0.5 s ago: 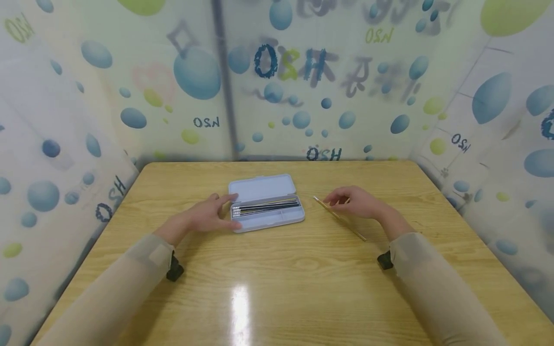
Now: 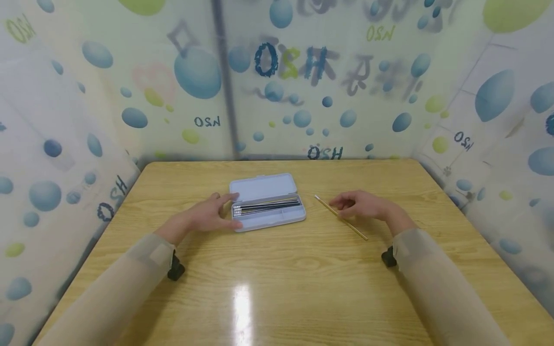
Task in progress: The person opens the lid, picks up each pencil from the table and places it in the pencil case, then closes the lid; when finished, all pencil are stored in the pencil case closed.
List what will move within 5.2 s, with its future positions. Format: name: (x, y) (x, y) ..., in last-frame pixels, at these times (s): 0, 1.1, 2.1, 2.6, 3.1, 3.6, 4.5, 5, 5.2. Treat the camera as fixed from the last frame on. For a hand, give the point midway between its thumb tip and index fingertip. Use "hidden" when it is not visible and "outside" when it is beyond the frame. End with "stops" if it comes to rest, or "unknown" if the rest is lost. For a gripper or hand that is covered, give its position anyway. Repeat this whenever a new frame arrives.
yellow pencil: (341, 217) (340, 212) (341, 207) (335, 196) (311, 195) (275, 200) (265, 210) stops
right hand: (329, 210) (331, 209) (333, 206) (328, 196) (301, 195) (273, 202) (261, 207) (285, 200) (293, 199)

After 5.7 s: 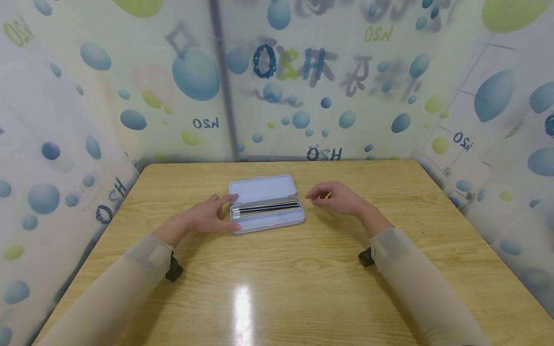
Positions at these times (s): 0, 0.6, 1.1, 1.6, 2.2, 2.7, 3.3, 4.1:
left hand: (235, 210) (228, 199) (225, 183) (228, 182) (226, 179) (226, 176) (226, 184) (231, 203)
right hand: (306, 199) (310, 196) (296, 182) (288, 178) (290, 178) (294, 178) (294, 184) (294, 196)

